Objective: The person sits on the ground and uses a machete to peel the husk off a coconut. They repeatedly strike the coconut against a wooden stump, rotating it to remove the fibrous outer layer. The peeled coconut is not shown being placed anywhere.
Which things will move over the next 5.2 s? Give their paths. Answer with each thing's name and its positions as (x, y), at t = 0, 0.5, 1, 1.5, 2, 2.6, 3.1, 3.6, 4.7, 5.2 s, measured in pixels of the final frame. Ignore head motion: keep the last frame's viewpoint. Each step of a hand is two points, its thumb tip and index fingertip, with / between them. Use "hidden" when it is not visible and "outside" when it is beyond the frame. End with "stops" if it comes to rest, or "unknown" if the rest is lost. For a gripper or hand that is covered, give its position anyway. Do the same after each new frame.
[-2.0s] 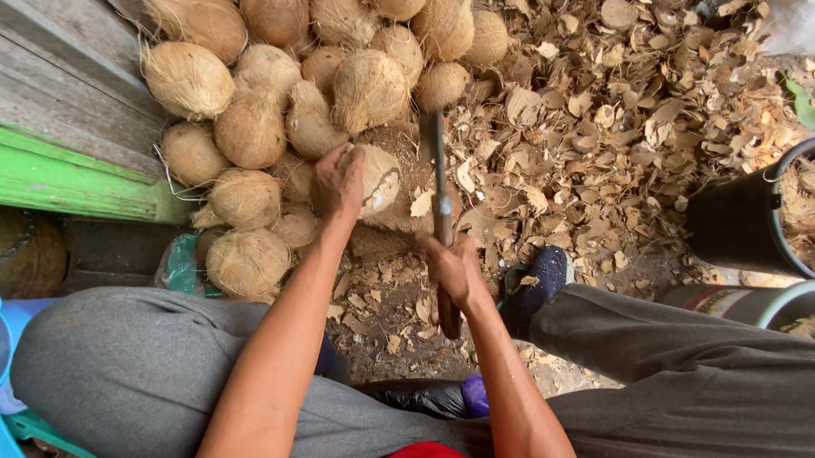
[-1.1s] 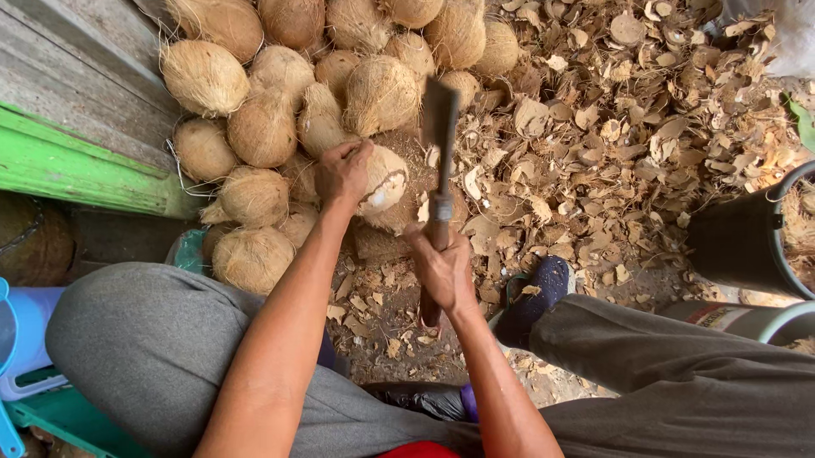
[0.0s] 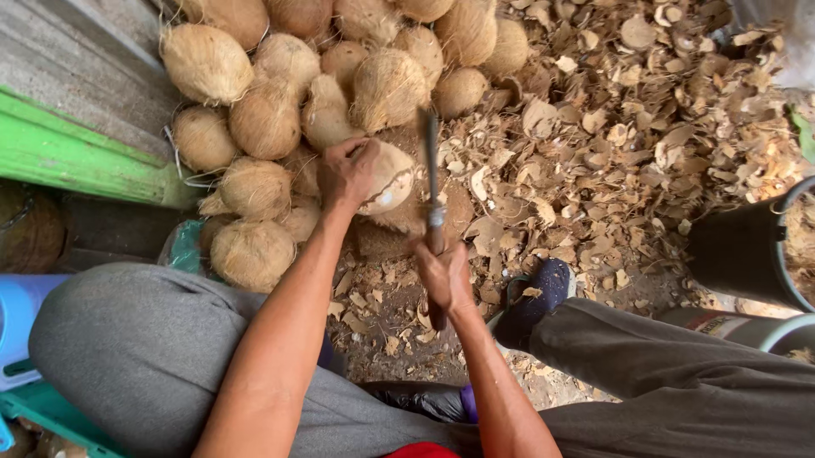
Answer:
machete with wooden handle: (436, 216) (429, 226) (438, 224) (457, 216) (431, 229) (449, 209) (438, 216) (431, 223) (450, 212) (441, 218)
left hand: (371, 135)/(366, 144) (356, 136)/(357, 143) (384, 147)/(357, 131) (387, 137)/(374, 137) (387, 139)/(375, 139) (389, 141)/(372, 141) (384, 143)/(372, 140) (385, 140)/(373, 136) (378, 128)/(377, 138) (382, 136)/(373, 144)
right hand: (413, 236)/(421, 252) (409, 243)/(418, 252) (414, 251)/(418, 261) (426, 240)/(433, 257) (413, 242)/(420, 258) (421, 237)/(430, 254) (416, 241)/(423, 259) (413, 246)/(416, 256) (427, 223)/(429, 243) (419, 231)/(426, 251)

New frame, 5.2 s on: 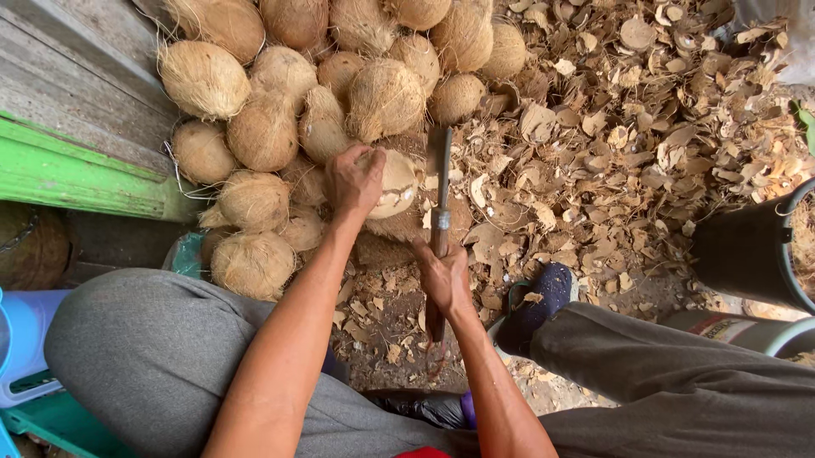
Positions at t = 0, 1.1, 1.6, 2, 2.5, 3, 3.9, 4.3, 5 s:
machete with wooden handle: (441, 225) (432, 234) (438, 234) (437, 238) (452, 213) (458, 214) (454, 211) (446, 212) (435, 212)
left hand: (381, 146)/(373, 153) (376, 151)/(357, 145) (383, 139)/(380, 153) (380, 138)/(379, 156) (383, 141)/(378, 158) (378, 144)/(377, 160) (361, 134)/(359, 142) (350, 134)/(355, 157) (360, 138)/(363, 156)
right hand: (418, 239)/(426, 258) (408, 254)/(416, 264) (424, 243)/(435, 266) (421, 243)/(430, 263) (428, 237)/(435, 260) (430, 238)/(438, 259) (430, 237)/(438, 260) (418, 241)/(429, 262) (413, 239)/(425, 259)

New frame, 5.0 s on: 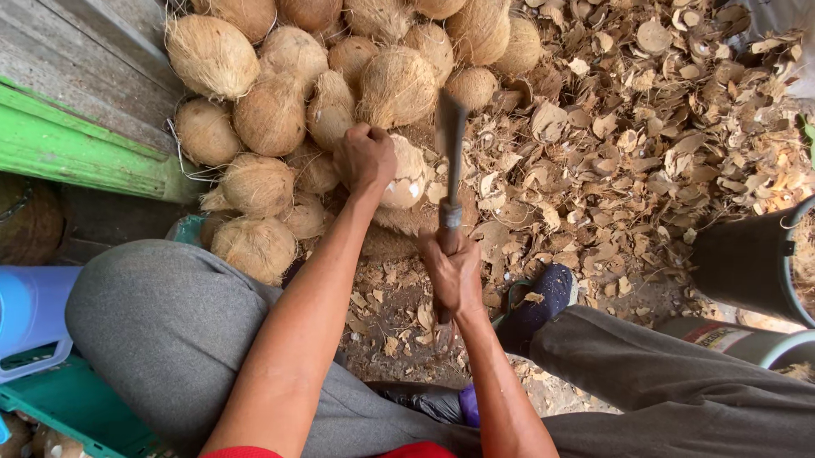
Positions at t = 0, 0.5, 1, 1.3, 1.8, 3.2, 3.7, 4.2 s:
machete with wooden handle: (451, 212) (476, 218) (450, 229) (441, 234) (460, 218) (444, 241) (437, 235) (449, 219)
left hand: (378, 133)/(380, 151) (381, 137)/(383, 154) (385, 135)/(387, 152) (390, 139)/(389, 147) (362, 135)/(364, 156) (361, 134)/(361, 161) (403, 168)/(373, 141) (382, 144)/(357, 141)
right hand: (428, 238)/(438, 259) (437, 237)/(443, 259) (431, 239)/(440, 265) (428, 245)/(436, 262) (432, 238)/(441, 262) (423, 256)/(427, 271) (422, 244)/(431, 259) (431, 233)/(442, 257)

